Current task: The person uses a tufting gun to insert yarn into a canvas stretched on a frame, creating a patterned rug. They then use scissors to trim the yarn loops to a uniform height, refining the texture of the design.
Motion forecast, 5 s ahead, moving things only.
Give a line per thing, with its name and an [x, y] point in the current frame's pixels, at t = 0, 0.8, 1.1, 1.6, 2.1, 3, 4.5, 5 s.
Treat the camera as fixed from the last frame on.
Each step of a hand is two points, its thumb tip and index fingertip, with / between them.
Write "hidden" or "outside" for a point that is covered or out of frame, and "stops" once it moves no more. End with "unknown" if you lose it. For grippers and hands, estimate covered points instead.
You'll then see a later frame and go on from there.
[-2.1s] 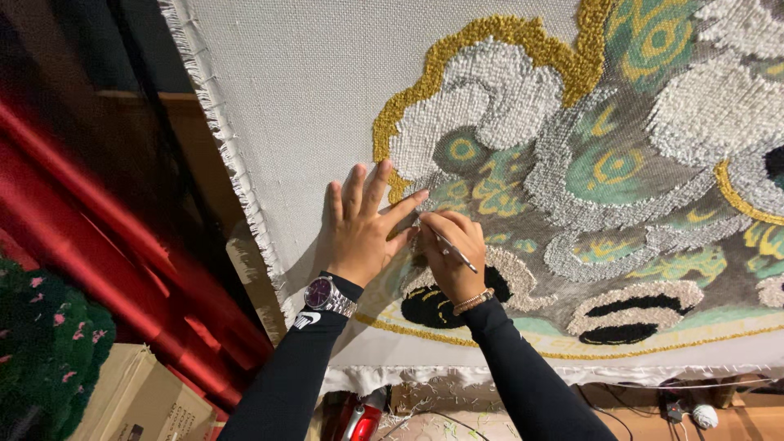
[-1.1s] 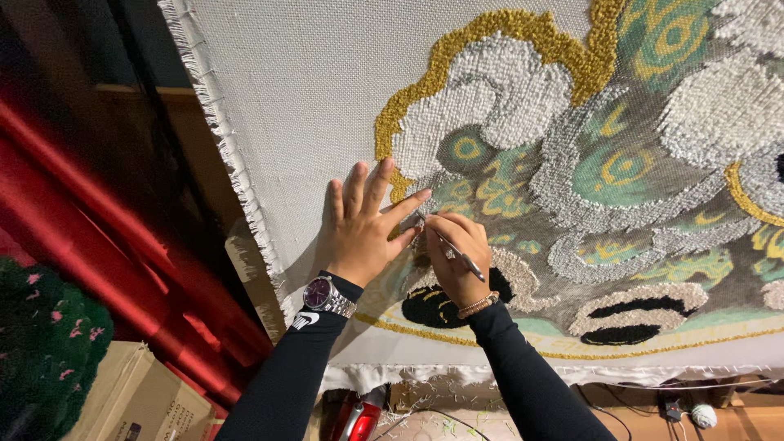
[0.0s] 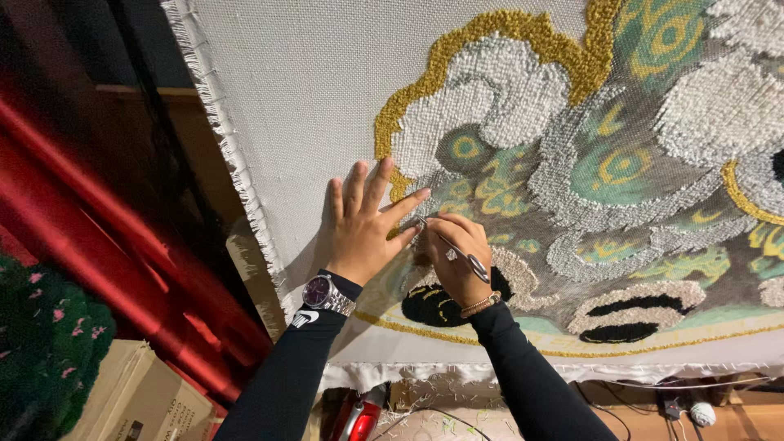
small metal scissors: [464, 256] [464, 255] [465, 255] [457, 257] [463, 256] [463, 252] [560, 276] [486, 282]
left hand: [415, 230]/[425, 192] [415, 230]/[426, 192] [416, 230]/[426, 192] [414, 231]/[425, 192] [415, 231]/[425, 192] [413, 234]/[425, 194] [444, 239]/[453, 211] [452, 250]/[453, 212]
right hand: [430, 232]/[432, 222] [430, 232]/[432, 221] [430, 232]/[432, 221] [424, 232]/[426, 224] [429, 234]/[429, 223] [426, 233]/[430, 221] [543, 269]/[525, 275] [497, 285]/[497, 273]

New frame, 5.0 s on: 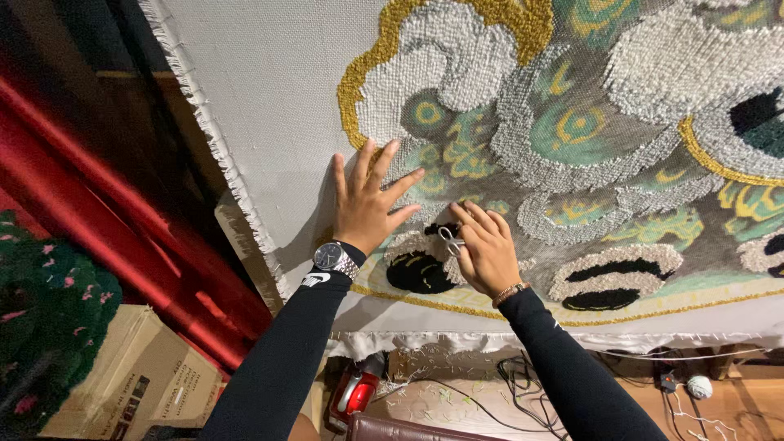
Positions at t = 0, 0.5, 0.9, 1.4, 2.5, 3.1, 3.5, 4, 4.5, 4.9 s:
small metal scissors: [452, 241] [451, 241] [446, 241] [454, 240] [465, 241] [464, 242] [472, 238] [473, 237] [528, 264] [505, 257]
left hand: [421, 212]/[420, 176] [401, 231]/[419, 178] [402, 224]/[417, 173] [412, 201]/[416, 168] [420, 202]/[417, 177] [411, 192]/[416, 178] [406, 220]/[413, 185] [405, 226]/[409, 182] stops
right hand: [463, 244]/[462, 233] [461, 244]/[462, 238] [460, 243]/[463, 238] [465, 239]/[465, 238] [443, 225]/[439, 219] [444, 228]/[438, 222] [453, 229]/[443, 225] [453, 230]/[442, 227] [517, 258]/[499, 263] [491, 248]/[474, 246]

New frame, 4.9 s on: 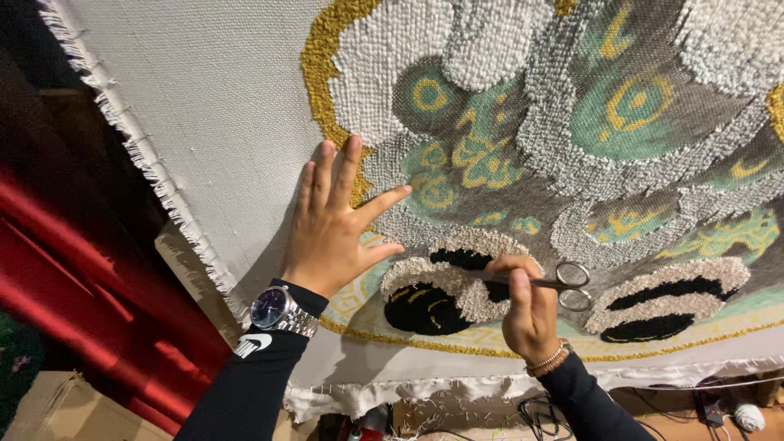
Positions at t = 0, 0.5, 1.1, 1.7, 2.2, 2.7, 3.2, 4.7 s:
small metal scissors: [539, 283] [531, 244] [532, 244] [517, 244] [518, 242] [522, 240] [536, 235] outside
left hand: [401, 249]/[406, 191] [412, 243]/[407, 192] [438, 218]/[406, 185] [410, 259]/[406, 197] [408, 261]/[403, 199] [401, 263]/[363, 201] [425, 290]/[401, 235] outside
right hand: [521, 272]/[495, 270] [502, 231]/[491, 225] [494, 232]/[487, 232] [480, 236]/[477, 231] [481, 235]/[476, 232] [484, 233]/[480, 230] [512, 225]/[488, 235] outside

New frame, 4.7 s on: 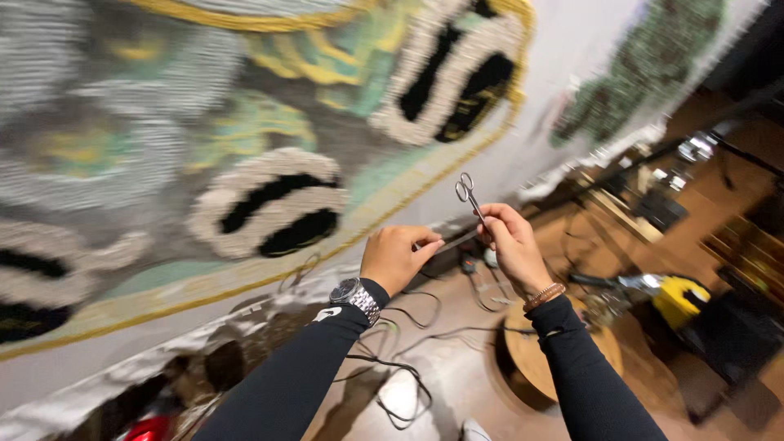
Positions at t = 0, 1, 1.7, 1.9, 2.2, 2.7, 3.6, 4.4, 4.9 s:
small metal scissors: [474, 203] [604, 361] hidden hidden hidden hidden hidden hidden hidden
grey tufting gun with red handle: hidden [624, 300] [553, 254] [514, 205] [471, 171] [282, 165] outside outside outside
pale grey yarn strand: hidden hidden hidden hidden [459, 220] [283, 302] outside hidden outside
left hand: [440, 244]/[436, 242] [615, 294]/[605, 284] [512, 248]/[500, 249] [459, 227]/[453, 232] [406, 209]/[389, 194] [205, 215]/[216, 222] outside outside outside
right hand: [487, 218]/[477, 214] [603, 361]/[602, 360] [573, 305]/[564, 301] [574, 245]/[554, 244] [572, 198]/[545, 209] [422, 187]/[401, 200] outside unknown

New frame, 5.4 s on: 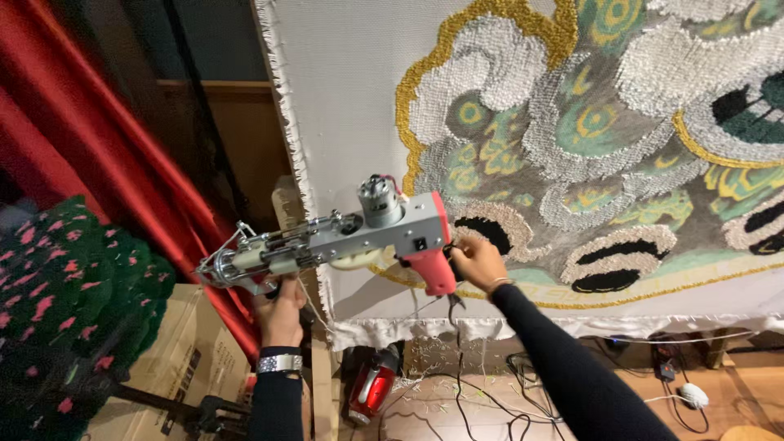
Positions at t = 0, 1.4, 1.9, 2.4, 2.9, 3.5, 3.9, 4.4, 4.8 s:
grey tufting gun with red handle: [345, 239] [565, 291] [584, 284] [576, 276] [580, 280] [577, 274] [573, 270] [548, 257] [525, 256]
pale grey yarn strand: [316, 315] [478, 340] [486, 327] [484, 321] [477, 324] [476, 326] [473, 322] [471, 303] [461, 285]
left hand: [294, 269]/[290, 277] [498, 296]/[492, 291] [503, 274]/[503, 278] [494, 274]/[489, 280] [496, 280]/[486, 284] [493, 279]/[478, 285] [493, 273]/[481, 280] [489, 251]/[477, 254] [466, 238]/[447, 243]
right hand: [452, 251]/[459, 250] [603, 338]/[591, 347] [619, 330]/[598, 338] [611, 319]/[596, 332] [615, 326]/[596, 337] [613, 323]/[594, 335] [607, 317]/[591, 330] [561, 303]/[562, 311] [527, 307]/[527, 314]

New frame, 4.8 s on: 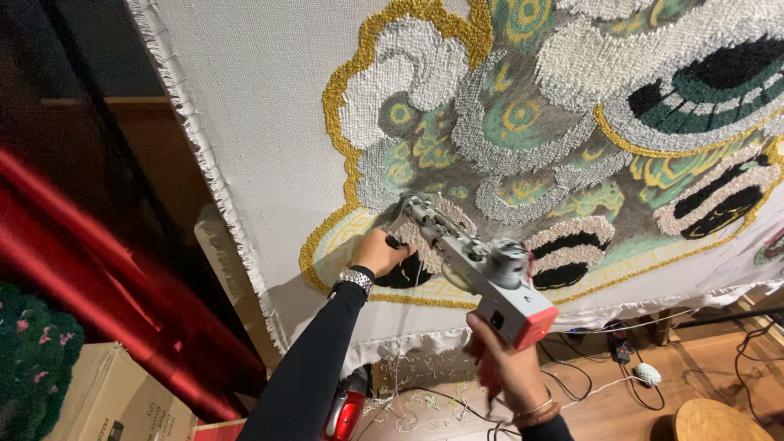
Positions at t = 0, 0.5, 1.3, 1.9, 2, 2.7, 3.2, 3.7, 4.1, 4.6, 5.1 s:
grey tufting gun with red handle: [472, 265] [474, 258] [481, 255] [503, 249] [513, 250] [545, 281] [513, 288] [510, 289] [498, 281] [474, 272] [448, 269]
pale grey yarn strand: [410, 301] [409, 305] [417, 309] [426, 313] [424, 317] [457, 337] [424, 354] [426, 352] [418, 344] [411, 326] [406, 287]
left hand: [414, 250]/[395, 257] [402, 241]/[389, 242] [405, 238]/[392, 239] [442, 249]/[426, 250] [456, 250]/[447, 242] [468, 278]/[460, 284] [442, 292]/[439, 298] [436, 295]/[437, 297] [432, 282]/[424, 287] [415, 265]/[418, 269] [399, 251]/[381, 260]
right hand: [475, 321]/[477, 327] [470, 309]/[466, 323] [480, 298]/[472, 314] [522, 296]/[496, 304] [543, 301]/[513, 307] [586, 337]/[548, 338] [556, 348]/[520, 349] [548, 346]/[514, 346] [534, 336]/[502, 338] [486, 323]/[471, 324] [443, 320]/[445, 339]

